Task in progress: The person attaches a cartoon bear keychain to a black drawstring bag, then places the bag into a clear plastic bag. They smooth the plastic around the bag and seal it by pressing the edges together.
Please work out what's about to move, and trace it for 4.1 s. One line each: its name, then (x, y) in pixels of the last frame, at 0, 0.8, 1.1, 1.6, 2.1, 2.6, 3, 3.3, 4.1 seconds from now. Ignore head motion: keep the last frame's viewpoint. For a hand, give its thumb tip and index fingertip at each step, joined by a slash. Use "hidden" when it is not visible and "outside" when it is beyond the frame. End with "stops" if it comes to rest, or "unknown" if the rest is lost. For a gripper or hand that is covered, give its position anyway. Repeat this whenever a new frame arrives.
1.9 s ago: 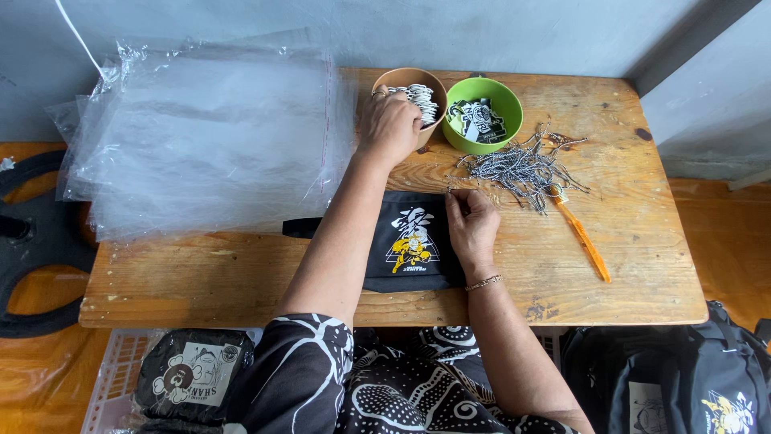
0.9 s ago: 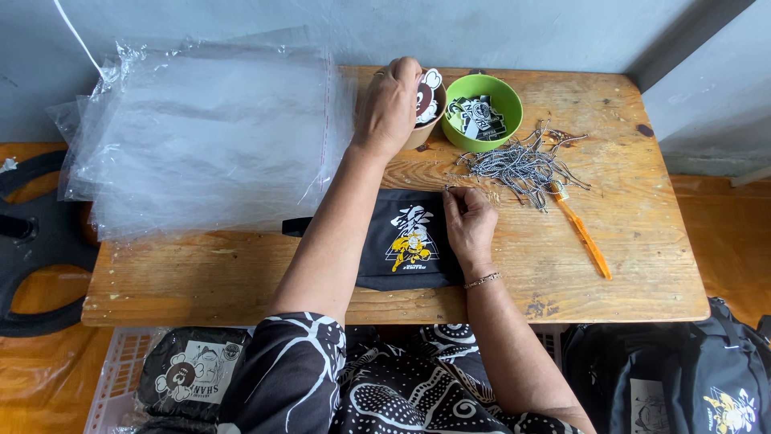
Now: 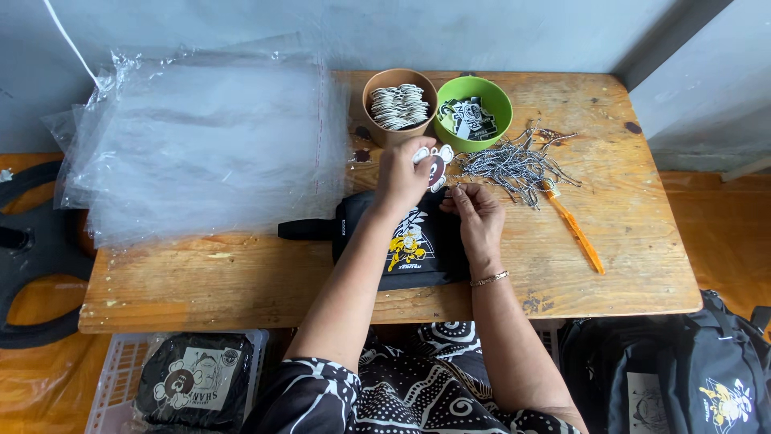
brown and white cartoon keychain tag: (434, 168) (438, 203) (429, 211) (443, 212) (438, 207) (441, 193) (442, 204) (449, 210) (453, 207)
left hand: (435, 155)/(436, 140) (443, 193)/(443, 181) (444, 202)/(447, 189) (454, 202)/(455, 188) (447, 194)/(445, 183) (448, 181)/(443, 170) (449, 191)/(446, 181) (457, 199)/(454, 188) (460, 194)/(461, 180)
right hand: (456, 188)/(452, 191) (466, 185)/(465, 185) (464, 184)/(465, 185) (458, 181)/(461, 185) (462, 179)/(458, 182) (462, 214)/(464, 205) (469, 199)/(468, 196) (466, 194)/(463, 190) (458, 192)/(467, 185)

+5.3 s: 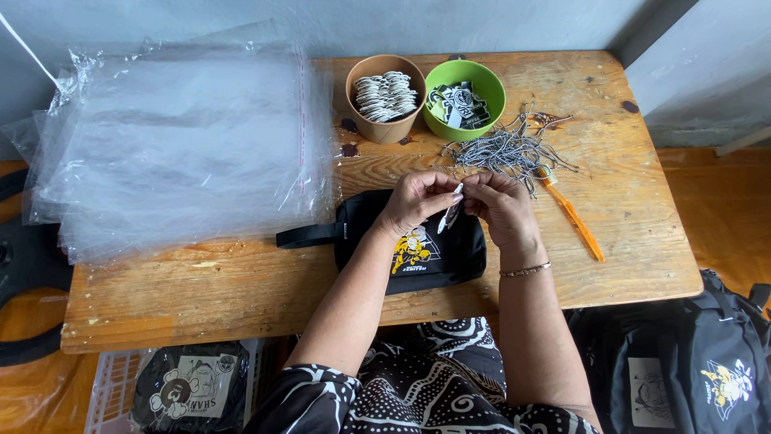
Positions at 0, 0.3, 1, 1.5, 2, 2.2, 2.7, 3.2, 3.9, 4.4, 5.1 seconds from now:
left hand: (462, 198)/(462, 185) (451, 173)/(459, 178) (460, 186)/(460, 188) (451, 182)/(455, 189) (460, 193)/(454, 181) (450, 189)/(447, 176) (455, 191)/(454, 178) (454, 195)/(455, 183) (451, 190)/(454, 178) (452, 177)/(453, 175) (450, 190)/(451, 168)
right hand: (462, 186)/(464, 182) (462, 186)/(466, 182) (459, 188)/(463, 186) (456, 188)/(461, 185) (459, 191)/(462, 187) (460, 191)/(467, 184) (458, 191)/(456, 182) (453, 189)/(467, 168) (454, 186)/(467, 162) (454, 185)/(463, 171) (462, 184)/(463, 190)

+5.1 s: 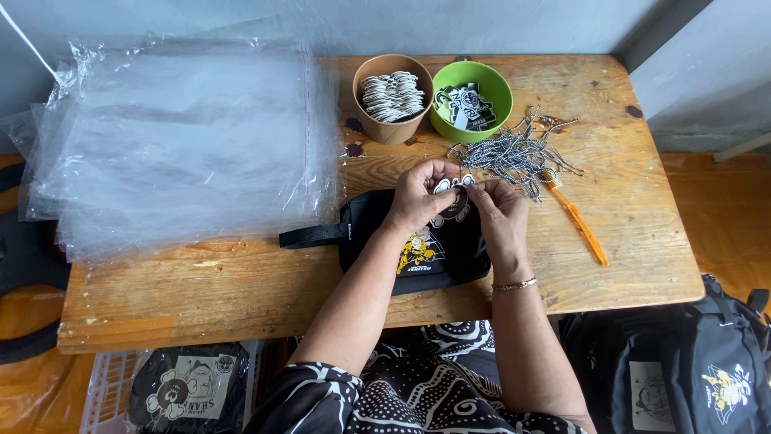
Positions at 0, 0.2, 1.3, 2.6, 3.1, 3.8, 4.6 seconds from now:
brown and white cartoon keychain tag: (453, 200) (454, 199) (456, 206) (460, 212) (460, 212) (455, 209) (458, 222)
left hand: (456, 191)/(457, 170) (459, 192)/(459, 175) (463, 196)/(468, 180) (465, 194)/(466, 191) (461, 182)/(466, 188) (453, 172)/(456, 179) (459, 182)/(461, 187)
right hand: (468, 186)/(469, 192) (465, 187)/(466, 192) (465, 185)/(468, 189) (455, 189)/(464, 190) (454, 189)/(463, 190) (463, 202)/(469, 194) (479, 183)/(473, 181)

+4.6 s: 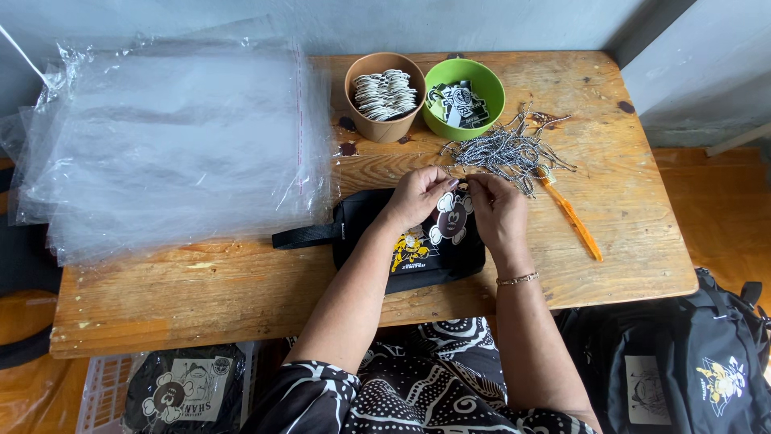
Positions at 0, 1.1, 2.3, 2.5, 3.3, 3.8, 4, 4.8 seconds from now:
brown and white cartoon keychain tag: (452, 221) (450, 214) (432, 232) (431, 230) (456, 234) (456, 230) (457, 231) (460, 222)
black pouch with yellow and white print: (408, 239) (408, 239) (402, 251) (402, 250) (402, 259) stops
left hand: (452, 180)/(454, 185) (447, 183)/(437, 182) (450, 188)/(451, 191) (448, 185)/(448, 187) (447, 194)/(449, 192) (451, 184)/(452, 185) (460, 184)/(460, 183) (461, 181)/(463, 173)
right hand: (472, 181)/(466, 178) (457, 187)/(456, 187) (449, 207)/(451, 205) (450, 207)/(452, 204) (463, 195)/(464, 194) (466, 189)/(464, 193) (456, 195)/(452, 196) (464, 182)/(468, 185)

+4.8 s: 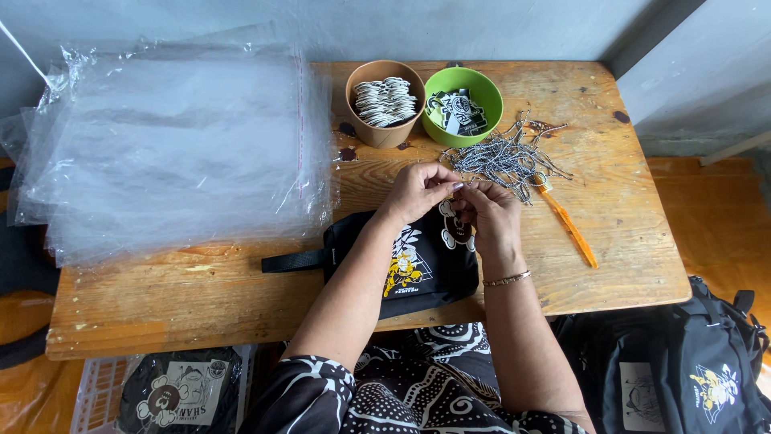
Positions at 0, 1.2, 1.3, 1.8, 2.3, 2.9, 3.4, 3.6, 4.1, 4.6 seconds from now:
brown and white cartoon keychain tag: (458, 227) (431, 226) (431, 227) (432, 229) (433, 230) (433, 229) (433, 229) (434, 231) (425, 227) (434, 220)
left hand: (459, 186)/(461, 178) (447, 184)/(447, 185) (446, 184)/(444, 186) (438, 179)/(435, 186) (449, 186)/(445, 191) (444, 189)/(447, 189) (442, 195)/(443, 193) (443, 200)/(451, 189) (445, 192)/(454, 193) (435, 186)/(434, 191)
right hand: (462, 187)/(466, 190) (447, 197)/(444, 194) (444, 199)/(442, 197) (437, 202)/(438, 200) (434, 199)/(445, 200) (442, 194)/(445, 195) (443, 199)/(447, 200) (445, 204)/(448, 201) (447, 195)/(442, 197) (440, 230)/(444, 227)

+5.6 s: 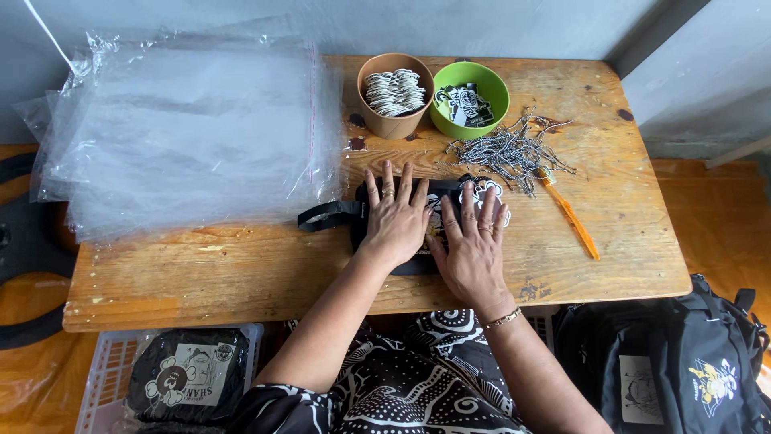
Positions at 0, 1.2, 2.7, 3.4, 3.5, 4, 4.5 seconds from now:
black pouch with yellow and white print: (422, 227) (435, 240) (437, 235) (438, 236) (438, 233) (435, 228) (433, 228)
left hand: (430, 208)/(425, 182) (413, 210)/(400, 189) (416, 201)/(418, 178) (407, 191)/(411, 173) (408, 190)/(411, 174) (400, 181)/(384, 179) (438, 198)/(435, 164)
right hand: (427, 238)/(443, 197) (437, 192)/(433, 187) (427, 209)/(431, 179) (424, 210)/(439, 203) (419, 198)/(437, 198) (408, 198)/(414, 186) (408, 248)/(429, 204)

